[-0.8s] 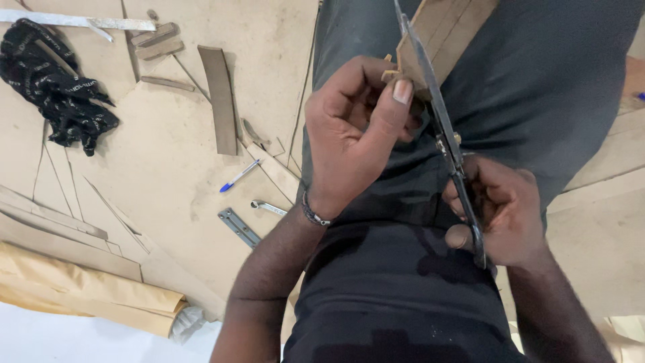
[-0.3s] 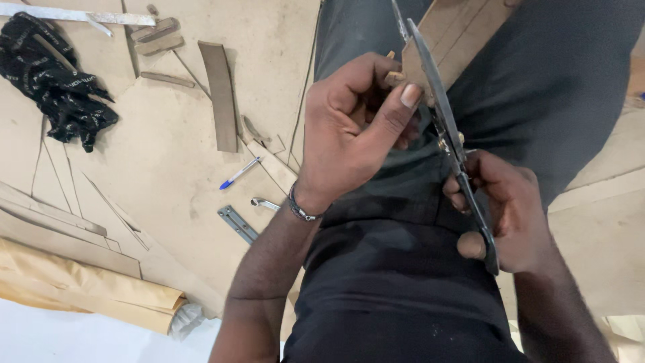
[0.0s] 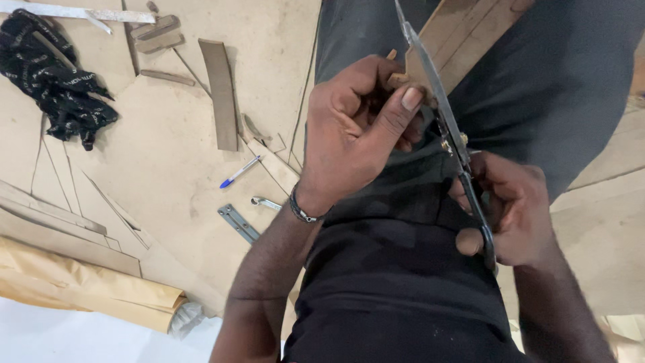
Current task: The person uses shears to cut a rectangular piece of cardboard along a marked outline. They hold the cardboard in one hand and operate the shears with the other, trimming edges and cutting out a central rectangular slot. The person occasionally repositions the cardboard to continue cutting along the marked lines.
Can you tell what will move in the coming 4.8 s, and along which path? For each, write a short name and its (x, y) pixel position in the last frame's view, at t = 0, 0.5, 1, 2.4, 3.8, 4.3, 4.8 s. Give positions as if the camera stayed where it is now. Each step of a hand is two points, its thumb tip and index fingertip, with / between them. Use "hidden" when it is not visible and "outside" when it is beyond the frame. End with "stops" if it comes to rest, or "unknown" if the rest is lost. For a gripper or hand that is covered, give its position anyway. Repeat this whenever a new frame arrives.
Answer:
large metal shears: (455, 144) (458, 138) (453, 149) (452, 140) (436, 145) (421, 148) (453, 135)
cardboard strip with marked slot outline: (469, 28) (469, 28) (435, 22) (516, 67) (498, 57) (476, 62) (361, 33)
left hand: (414, 92)/(408, 105) (420, 86)/(416, 101) (395, 80)/(397, 87) (401, 96)/(394, 106) (400, 100)/(387, 95) (385, 106)/(370, 104) (291, 78)/(293, 91)
right hand: (461, 247)/(461, 193) (457, 237)/(468, 196) (484, 252)/(451, 181) (475, 242)/(481, 196) (448, 247)/(456, 202) (433, 244)/(442, 202) (470, 231)/(447, 180)

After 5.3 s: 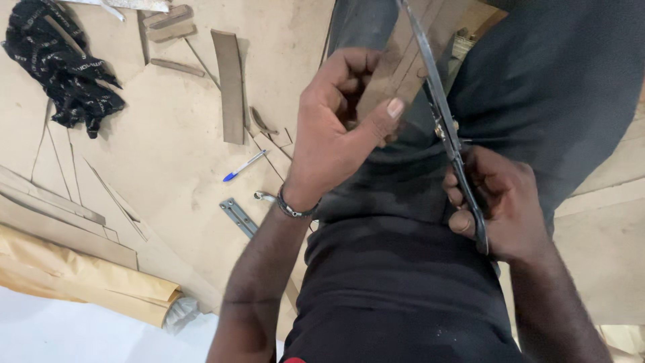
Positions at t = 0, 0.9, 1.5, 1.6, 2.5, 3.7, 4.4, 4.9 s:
large metal shears: (447, 131) (441, 137) (440, 134) (442, 133) (180, 165) (114, 151) stops
cardboard strip with marked slot outline: (418, 48) (426, 63) (429, 62) (424, 62) (201, 166) (194, 187) stops
ballpoint pen with blue cap: (244, 166) (244, 166) (244, 166) (244, 166) (244, 166) (215, 148) (243, 138) (211, 106)
grey metal hinge bracket: (240, 219) (240, 219) (240, 219) (240, 219) hidden (231, 212) (228, 174) (227, 171)
left hand: (392, 100)/(386, 60) (407, 109)/(404, 87) (411, 104)/(407, 81) (406, 102)/(401, 75) (218, 173)/(207, 173) (248, 193)/(236, 196) (240, 149)/(255, 141) (243, 141)/(250, 138)
right hand: (447, 224)/(455, 185) (446, 238)/(446, 181) (438, 226)/(446, 186) (457, 230)/(445, 185) (307, 133)/(311, 101) (238, 162)/(228, 143) (243, 160)/(251, 140) (221, 142)/(184, 99)

